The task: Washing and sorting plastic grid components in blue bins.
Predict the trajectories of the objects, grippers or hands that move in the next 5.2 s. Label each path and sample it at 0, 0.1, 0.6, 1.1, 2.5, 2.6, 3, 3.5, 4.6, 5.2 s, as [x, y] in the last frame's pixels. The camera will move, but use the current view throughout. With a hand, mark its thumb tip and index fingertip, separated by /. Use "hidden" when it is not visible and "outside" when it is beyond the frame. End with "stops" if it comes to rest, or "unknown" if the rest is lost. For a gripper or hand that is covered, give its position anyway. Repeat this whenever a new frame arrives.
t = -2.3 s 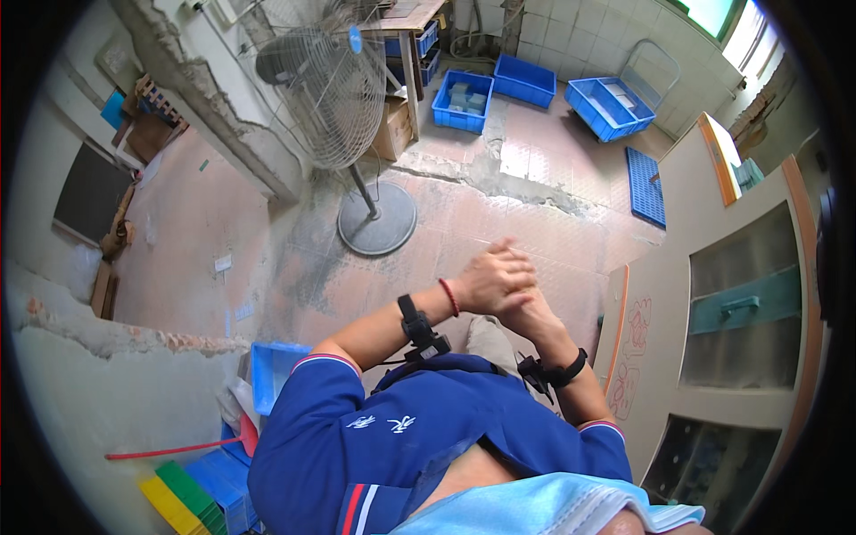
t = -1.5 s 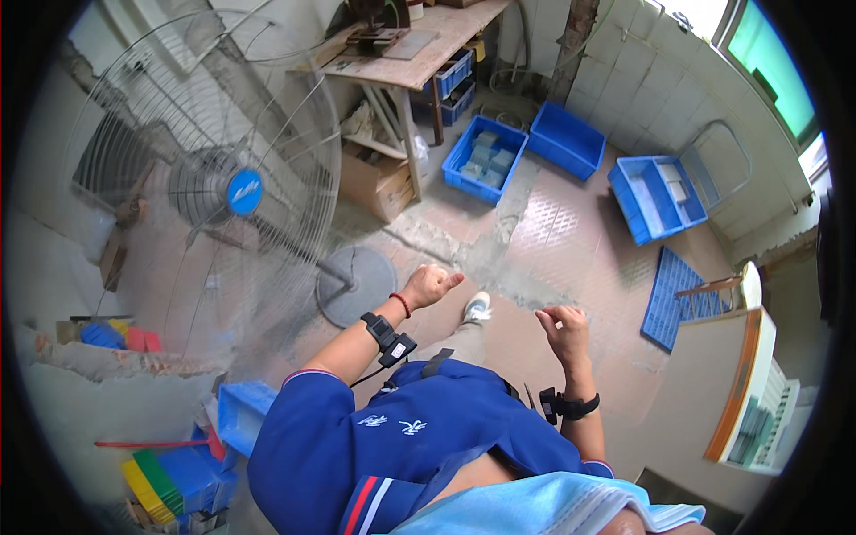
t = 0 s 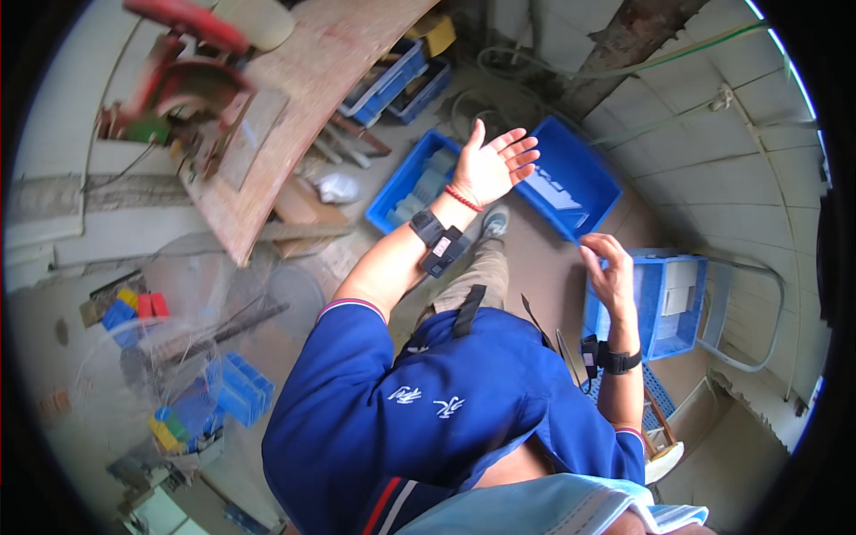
yellow rubber glove: hidden hidden [433, 18] [433, 18] [433, 18] [433, 18] [433, 18] [433, 18] [432, 18] [485, 73]
left hand: [475, 120]/[521, 131] [510, 89]/[557, 104] [579, 17]/[617, 43] [611, 48]/[623, 61] [675, 146]/[676, 129] [671, 146]/[672, 129] [590, 148]/[580, 145] [459, 88]/[454, 109] [433, 55]/[422, 36] [476, 103]/[469, 80]
right hand: [582, 250]/[584, 243] [579, 215]/[577, 205] [549, 67]/[558, 43] [629, 35]/[633, 19] [744, 65]/[737, 57] [747, 69]/[738, 60] [727, 97]/[724, 92] [693, 195]/[689, 204] [626, 237]/[626, 244] [595, 182]/[596, 183]

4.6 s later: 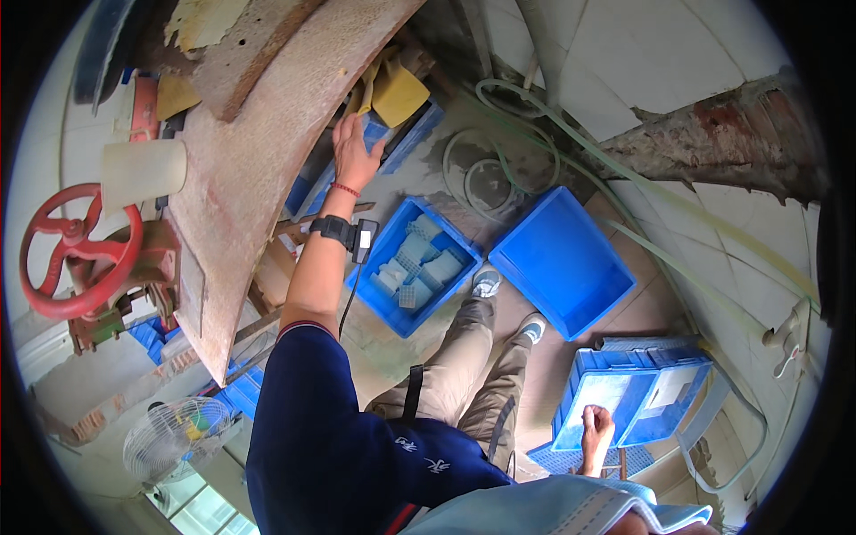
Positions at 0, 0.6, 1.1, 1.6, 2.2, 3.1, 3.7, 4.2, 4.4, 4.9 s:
yellow rubber glove: [361, 96] [419, 238] [423, 187] [324, 126] [335, 123] hidden hidden hidden hidden hidden
yellow rubber glove: [399, 94] [399, 94] [399, 94] [399, 94] [390, 88] [400, 93] [405, 90] [524, 292] [536, 342] [506, 362]
left hand: [378, 144]/[359, 117] [417, 258]/[407, 225] [394, 212]/[381, 171] [340, 126]/[307, 142] [403, 116]/[400, 104] [382, 91]/[372, 85] [389, 104]/[386, 104] [505, 289]/[507, 290] [515, 342]/[521, 341] [489, 357]/[491, 351]
right hand: [588, 408]/[588, 411] [561, 369]/[565, 364] [546, 363]/[552, 359] [557, 372]/[561, 372] [552, 378]/[555, 379] [548, 369]/[553, 370] [538, 360]/[543, 360] [551, 323]/[542, 317] [558, 356]/[548, 352] [516, 381]/[519, 377]

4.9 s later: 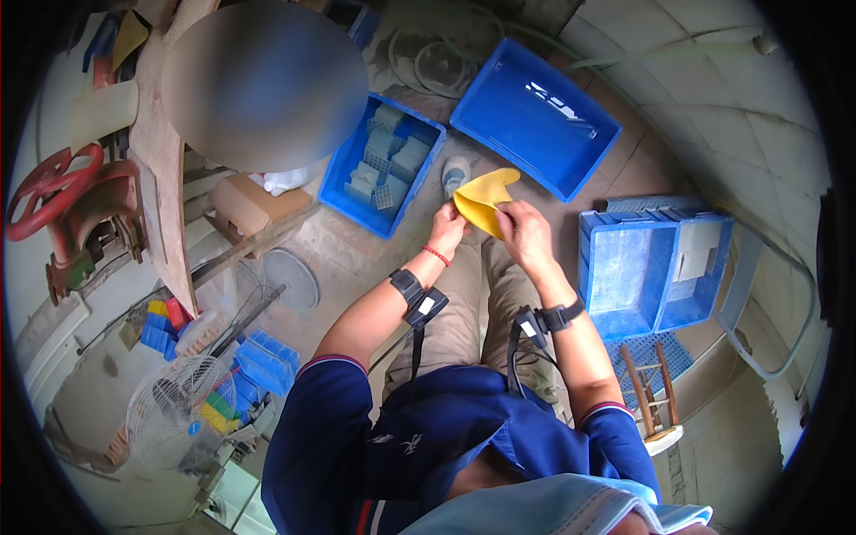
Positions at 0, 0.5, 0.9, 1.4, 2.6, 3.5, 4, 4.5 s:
yellow rubber glove: [484, 199] [443, 215] [407, 241] [384, 236] [388, 272] [410, 292] [395, 291] [381, 282]
left hand: [468, 208]/[470, 204] [437, 239]/[445, 241] [406, 250]/[411, 247] [412, 225]/[406, 206] [389, 262]/[395, 265] [414, 262]/[433, 255] [407, 264]/[410, 255] [381, 265]/[388, 255]
right hand: [501, 215]/[503, 210] [448, 244]/[451, 239] [401, 284]/[400, 275] [406, 278]/[407, 274] [406, 313]/[409, 310] [446, 269]/[448, 269] [433, 266]/[438, 265] [393, 324]/[398, 312]

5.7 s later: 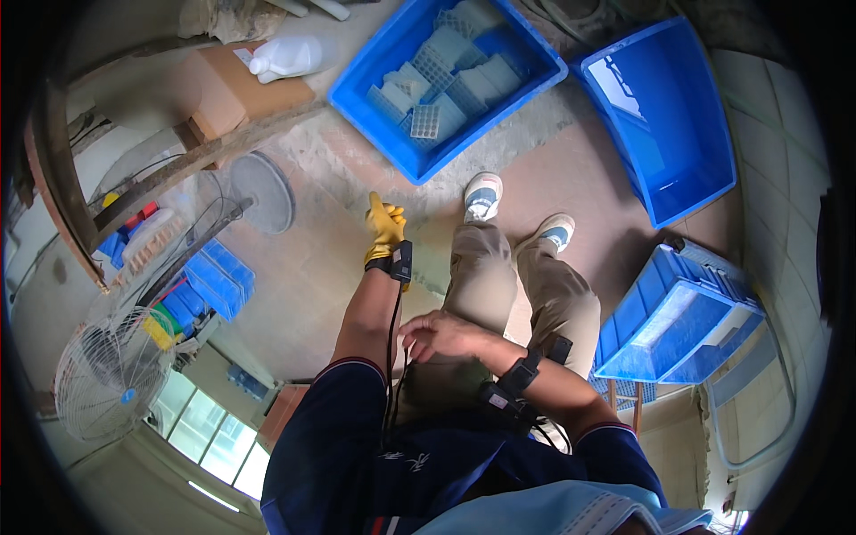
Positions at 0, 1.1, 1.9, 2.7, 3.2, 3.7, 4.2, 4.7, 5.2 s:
stack of white plastic grids: [401, 91] [401, 84] [381, 96] [396, 88] [384, 89] [382, 93] [412, 70] [432, 70] [430, 73]
left hand: [371, 193]/[389, 205] [412, 79]/[382, 81] [396, 92]/[358, 88] [421, 85]/[372, 88] [403, 86]/[383, 90] [389, 89]/[377, 86] [410, 73]/[390, 54] [426, 71]/[406, 51] [426, 71]/[406, 57]
right hand: [415, 335]/[401, 328] [495, 278]/[488, 284] [504, 248]/[494, 246] [510, 248]/[501, 248] [514, 240]/[506, 239] [521, 240]/[512, 240] [520, 226]/[514, 227] [527, 234]/[518, 234] [528, 235]/[518, 236]

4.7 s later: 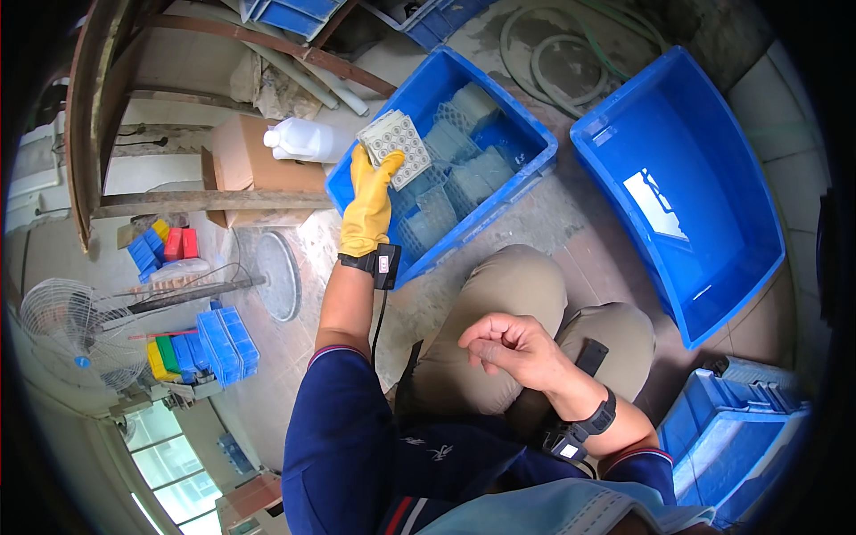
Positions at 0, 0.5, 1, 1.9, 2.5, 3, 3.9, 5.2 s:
stack of white plastic grids: [396, 148] [404, 158] [411, 161] [400, 182] [410, 176] [574, 110] [671, 239] [671, 239]
left hand: [400, 155]/[384, 135] [409, 160]/[393, 146] [414, 163]/[404, 149] [404, 181]/[399, 168] [404, 175]/[401, 165] [557, 110]/[559, 95] [531, 114]/[543, 105] [448, 197]/[423, 181]
right hand: [473, 346]/[461, 346] [473, 347]/[459, 348] [478, 343]/[466, 343] [475, 344]/[462, 344] [475, 347]/[462, 344] [475, 350]/[461, 348] [510, 330]/[498, 326] [504, 314]/[493, 315]

